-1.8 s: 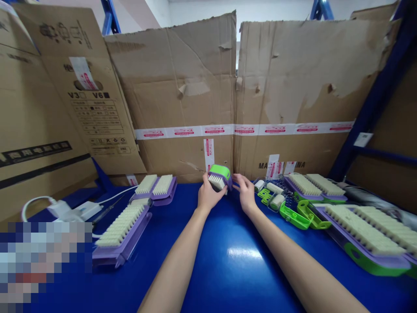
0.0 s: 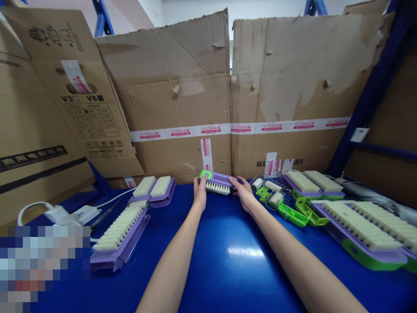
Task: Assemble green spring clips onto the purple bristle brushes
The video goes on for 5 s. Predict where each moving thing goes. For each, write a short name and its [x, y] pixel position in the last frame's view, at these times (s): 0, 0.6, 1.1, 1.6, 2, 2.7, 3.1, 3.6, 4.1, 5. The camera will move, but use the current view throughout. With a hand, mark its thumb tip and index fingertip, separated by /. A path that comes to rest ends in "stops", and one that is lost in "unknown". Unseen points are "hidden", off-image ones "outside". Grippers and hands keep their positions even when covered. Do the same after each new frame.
small flat green clip: [263, 192] [263, 192] [263, 192] [263, 192] [263, 192] [263, 192] [263, 192] [263, 192] [254, 194] [227, 201]
left hand: [205, 176]/[204, 175] [206, 175]/[206, 176] [216, 180]/[211, 173] [216, 178]/[213, 176] [216, 178]/[217, 174] [217, 180]/[216, 177] [222, 184]/[217, 176] [223, 189]/[221, 179] [221, 187]/[219, 180] [223, 193]/[220, 179]
right hand: [230, 177]/[234, 176] [225, 182]/[235, 174] [223, 186]/[235, 172] [228, 193]/[221, 174] [219, 201]/[219, 176] [222, 193]/[225, 176] [223, 194]/[224, 176] [234, 183]/[238, 170] [231, 185]/[235, 175] [228, 197]/[224, 192]

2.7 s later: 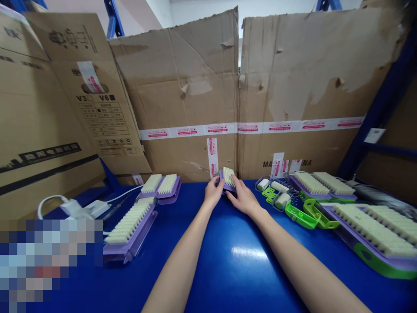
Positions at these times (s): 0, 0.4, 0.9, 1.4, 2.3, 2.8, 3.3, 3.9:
small flat green clip: [268, 192] [268, 192] [268, 192] [260, 194] [233, 201] [235, 199] [236, 197] [241, 198]
left hand: [223, 179]/[222, 176] [228, 183]/[222, 175] [229, 188]/[227, 178] [227, 186]/[225, 179] [228, 192]/[225, 178] [233, 192]/[226, 178] [234, 191]/[229, 183] [239, 198]/[239, 195]
right hand: [228, 192]/[231, 175] [228, 194]/[229, 175] [240, 183]/[244, 170] [237, 184]/[240, 175] [234, 197]/[229, 191] [238, 194]/[230, 189] [240, 194]/[233, 189] [249, 180]/[244, 174]

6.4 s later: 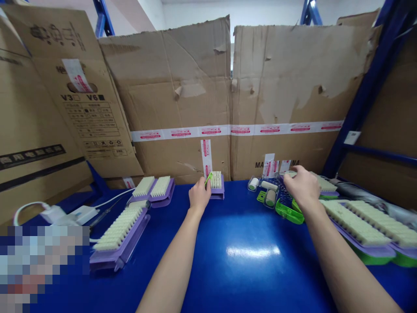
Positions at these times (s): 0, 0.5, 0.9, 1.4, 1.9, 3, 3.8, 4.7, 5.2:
small flat green clip: [208, 178] [209, 178] [209, 177] [208, 177] [209, 180] [221, 182] [225, 182] [225, 187] [222, 184]
metal coil spring: hidden hidden [273, 164] [251, 178] [233, 190] [232, 187] [233, 185] [234, 183] [235, 179]
left hand: [208, 181]/[206, 185] [208, 181]/[206, 185] [208, 180]/[208, 181] [207, 180]/[207, 176] [209, 182]/[208, 178] [227, 188]/[226, 185] [231, 184]/[228, 186] [230, 183]/[226, 186] [227, 187]/[224, 182]
right hand: [287, 175]/[292, 170] [279, 197]/[280, 194] [271, 166]/[277, 154] [238, 184]/[230, 173] [240, 184]/[236, 175] [233, 180]/[233, 181] [236, 178]/[238, 183] [225, 187]/[238, 187] [225, 189]/[226, 180]

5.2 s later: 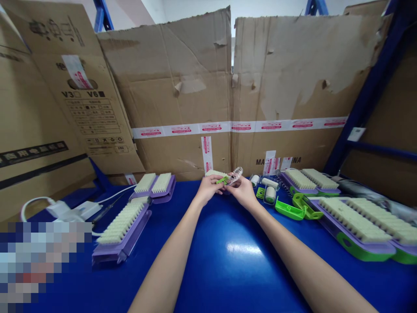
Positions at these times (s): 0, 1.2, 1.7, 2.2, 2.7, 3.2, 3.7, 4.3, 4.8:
small flat green clip: [222, 181] [219, 189] [219, 190] [222, 191] [221, 189] [223, 185] stops
metal coil spring: [235, 176] [230, 193] [233, 194] [233, 188] [234, 188] [236, 185] [236, 186] [236, 187] [229, 190]
left hand: [227, 184]/[224, 179] [220, 193]/[228, 179] [224, 190]/[225, 183] [225, 190]/[223, 182] [222, 181]/[220, 181] [225, 188]/[223, 179] stops
right hand: [225, 186]/[226, 177] [223, 191]/[218, 190] [225, 190]/[219, 187] [226, 189]/[223, 184] [224, 189]/[222, 185] [224, 189]/[223, 184] [224, 190]/[223, 184] [225, 190]/[223, 185] [226, 192]/[222, 190]

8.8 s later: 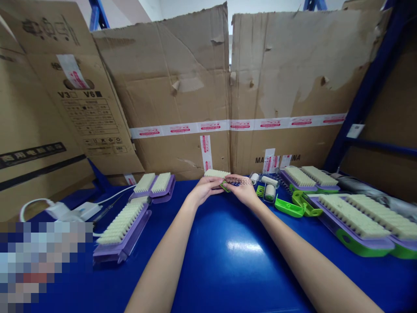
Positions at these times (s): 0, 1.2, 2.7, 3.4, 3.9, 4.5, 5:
left hand: [225, 181]/[225, 181] [226, 180]/[223, 175] [228, 179]/[227, 182] [227, 176]/[226, 179] [229, 177]/[225, 176] [228, 181]/[227, 175] [228, 181]/[223, 173]

